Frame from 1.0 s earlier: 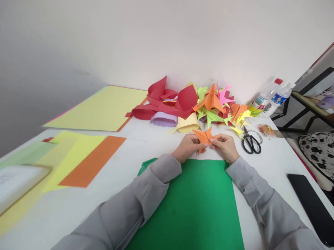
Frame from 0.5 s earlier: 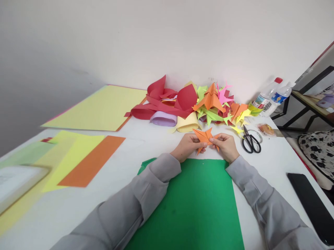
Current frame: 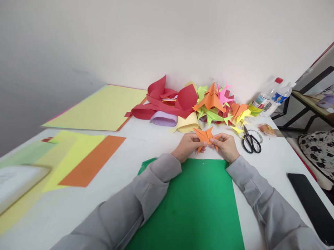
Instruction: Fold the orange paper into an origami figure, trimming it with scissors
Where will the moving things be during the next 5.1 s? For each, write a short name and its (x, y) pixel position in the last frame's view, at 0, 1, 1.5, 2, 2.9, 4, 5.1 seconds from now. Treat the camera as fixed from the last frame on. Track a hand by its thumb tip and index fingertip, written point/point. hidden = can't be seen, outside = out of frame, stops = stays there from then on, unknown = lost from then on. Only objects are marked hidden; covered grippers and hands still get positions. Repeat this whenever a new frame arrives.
right hand: (210, 140)/(213, 140) (209, 139)/(213, 139) (209, 140)/(213, 140) (209, 140)/(213, 140) (213, 136)/(212, 137) (206, 144)/(208, 146) (207, 143)/(207, 146)

